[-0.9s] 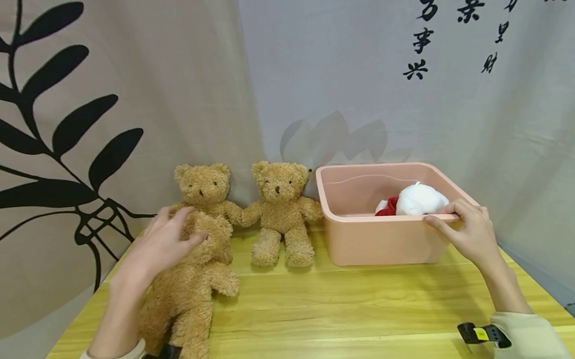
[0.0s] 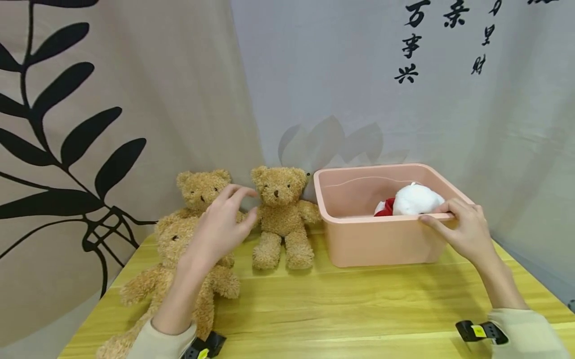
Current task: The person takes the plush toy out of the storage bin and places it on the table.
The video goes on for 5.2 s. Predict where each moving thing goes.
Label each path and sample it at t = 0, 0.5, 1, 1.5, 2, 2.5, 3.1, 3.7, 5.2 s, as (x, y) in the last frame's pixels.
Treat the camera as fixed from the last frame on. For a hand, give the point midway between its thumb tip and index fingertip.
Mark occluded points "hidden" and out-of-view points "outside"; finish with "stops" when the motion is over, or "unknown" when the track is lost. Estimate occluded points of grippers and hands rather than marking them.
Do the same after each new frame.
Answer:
white plush dog in red shirt: (410, 202) (410, 202) (410, 202) (410, 202) (410, 202) (410, 202) (410, 202) (413, 202) (387, 179)
left hand: (252, 203) (284, 196) (314, 196) (330, 196) (347, 193) (369, 189) (394, 188) (408, 196) (355, 167)

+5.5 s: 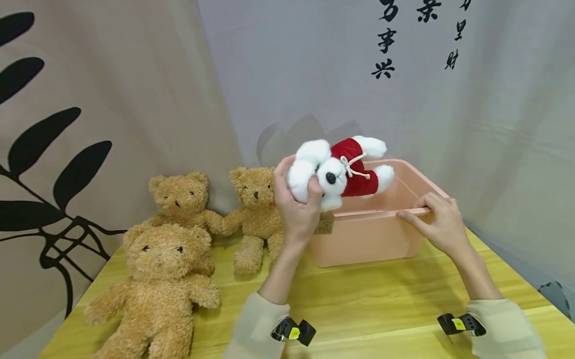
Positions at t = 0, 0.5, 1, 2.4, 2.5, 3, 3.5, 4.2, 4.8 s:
white plush dog in red shirt: (334, 174) (303, 181) (280, 188) (261, 244) (264, 248) (268, 251) (273, 258) (242, 289) (240, 308)
left hand: (302, 168) (269, 177) (248, 183) (248, 226) (254, 228) (261, 231) (267, 241) (242, 260) (239, 288)

